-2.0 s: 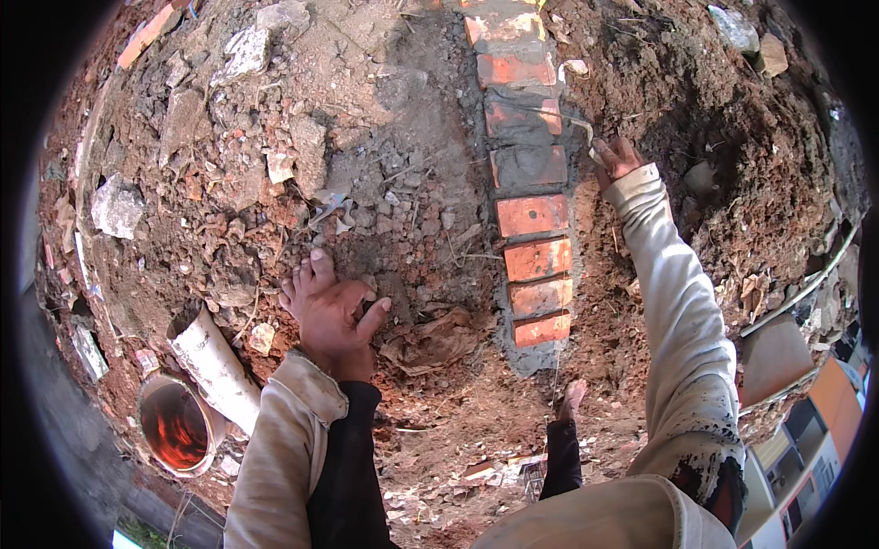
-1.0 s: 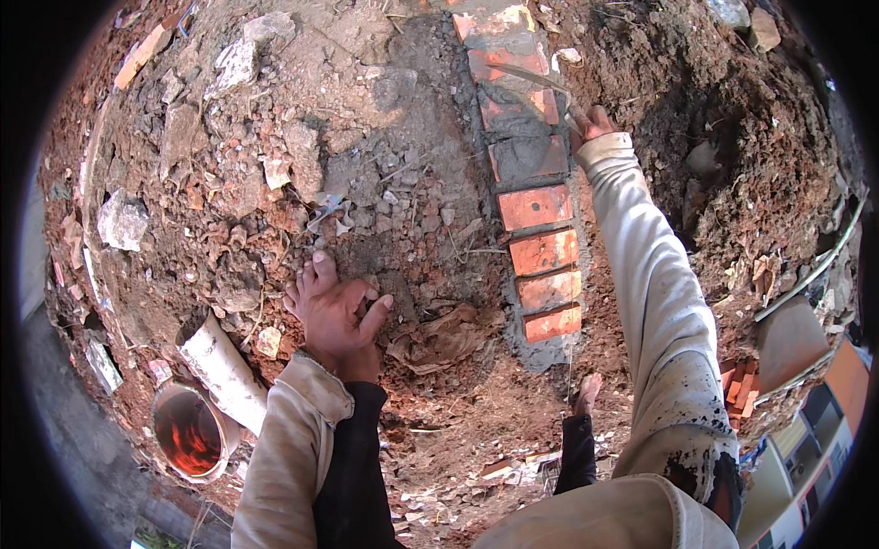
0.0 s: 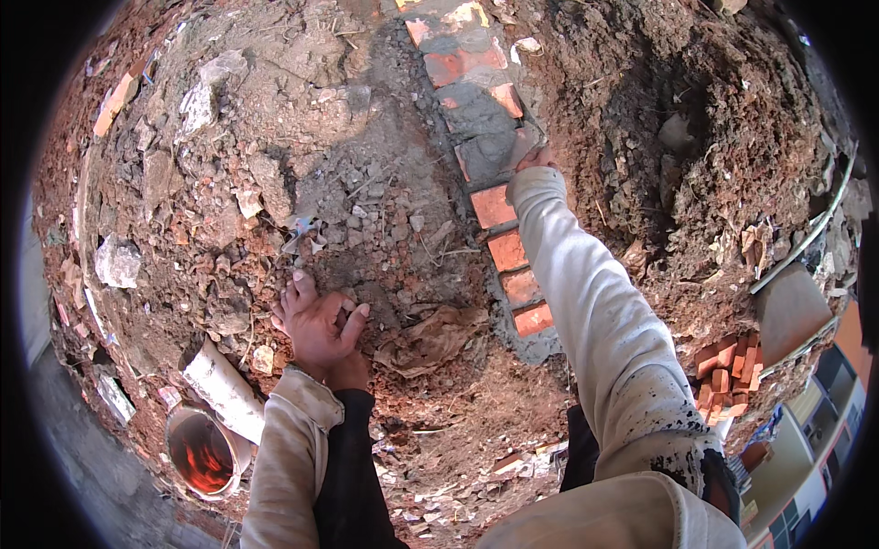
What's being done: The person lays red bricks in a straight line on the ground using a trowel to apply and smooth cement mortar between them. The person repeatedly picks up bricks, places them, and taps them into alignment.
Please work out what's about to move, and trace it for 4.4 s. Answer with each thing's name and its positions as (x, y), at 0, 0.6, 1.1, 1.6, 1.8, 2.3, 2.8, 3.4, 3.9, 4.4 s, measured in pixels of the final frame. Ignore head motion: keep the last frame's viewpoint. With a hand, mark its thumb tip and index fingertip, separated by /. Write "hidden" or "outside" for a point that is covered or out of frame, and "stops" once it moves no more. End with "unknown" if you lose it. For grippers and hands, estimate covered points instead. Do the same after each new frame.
metal masonry trowel: (523, 141) (531, 129) (520, 122) (518, 125) (531, 125) (517, 153) (531, 173) (540, 191) (538, 208) (544, 217)
right hand: (536, 157)/(549, 156) (588, 163)/(571, 142) (574, 162)/(561, 137) (577, 153)/(556, 129) (594, 161)/(573, 135) (576, 177)/(555, 153) (600, 201)/(579, 175) (595, 234)/(584, 208) (599, 236)/(580, 211) (599, 255)/(588, 229)

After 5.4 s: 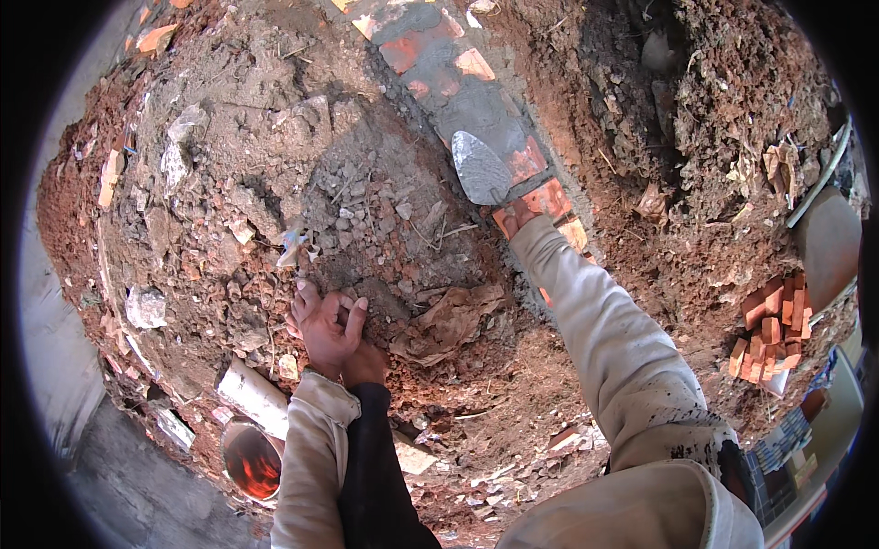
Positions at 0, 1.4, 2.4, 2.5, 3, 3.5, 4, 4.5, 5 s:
metal masonry trowel: (482, 173) (489, 83) (470, 92) (448, 110) (485, 44) (542, 151) (473, 46) (569, 218) (550, 206)
left hand: (363, 305)/(348, 308) (362, 308)/(346, 310) (368, 308)/(352, 311) (363, 313)/(348, 314) (366, 308)/(350, 310) (351, 315)/(337, 319) (364, 312)/(346, 315) (352, 299)/(335, 309) (510, 488)/(494, 459)
right hand: (508, 210)/(513, 196) (531, 114)/(540, 114) (470, 132)/(484, 132) (469, 139)/(483, 135) (512, 69)/(517, 76) (542, 194)/(555, 173) (484, 76)/(493, 87) (563, 259)/(574, 228) (561, 275)/(564, 243)

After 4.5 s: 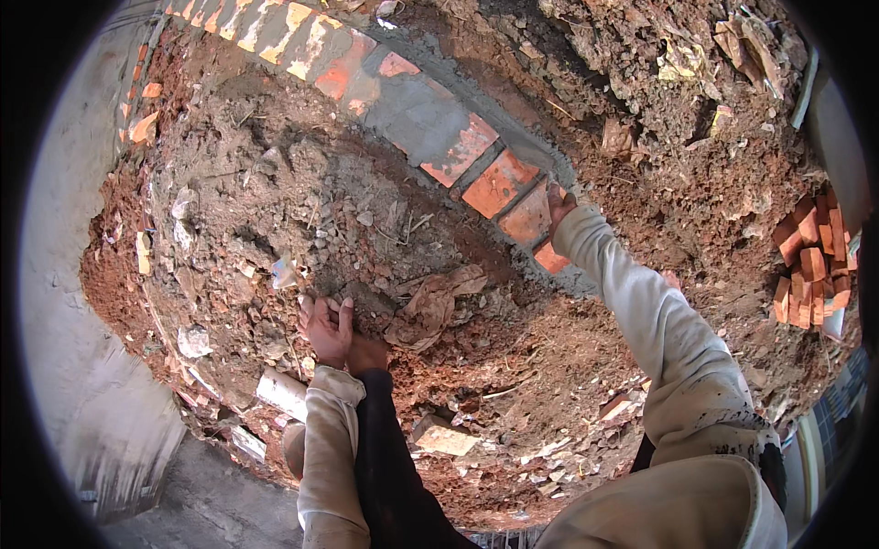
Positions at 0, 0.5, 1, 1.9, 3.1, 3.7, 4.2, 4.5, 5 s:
metal masonry trowel: (551, 178) (522, 171) (522, 187) (851, 185) (507, 159) (507, 194) (498, 197) (524, 191) (519, 184)
left hand: (347, 303)/(337, 314) (465, 466)/(449, 437) (554, 437)/(538, 404) (536, 388)/(525, 367) (584, 475)/(575, 436) (580, 471)/(569, 433) (578, 467)/(567, 427) (573, 466)/(562, 427) (576, 459)/(567, 422)
right hand: (553, 222)/(560, 187) (551, 240)/(548, 206) (547, 228)/(552, 217) unknown

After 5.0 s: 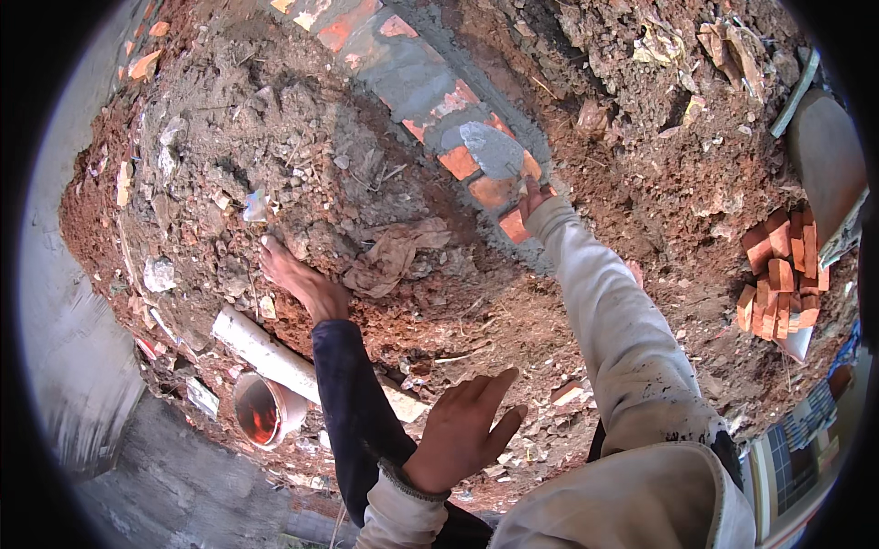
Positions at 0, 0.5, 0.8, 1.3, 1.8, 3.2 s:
metal masonry trowel: (499, 155) (493, 175) (516, 130) (626, 249) (823, 209) (524, 151)
left hand: (523, 414)/(516, 374) (525, 408)/(516, 370) (531, 405)/(522, 367) (514, 383)/(508, 350) (518, 350)/(508, 324) (537, 382)/(526, 351)
right hand: (518, 200)/(525, 178) (518, 213)/(523, 191) (529, 190)/(543, 166) (645, 316)/(654, 288) (829, 226)/(831, 224) (585, 173)/(570, 151)

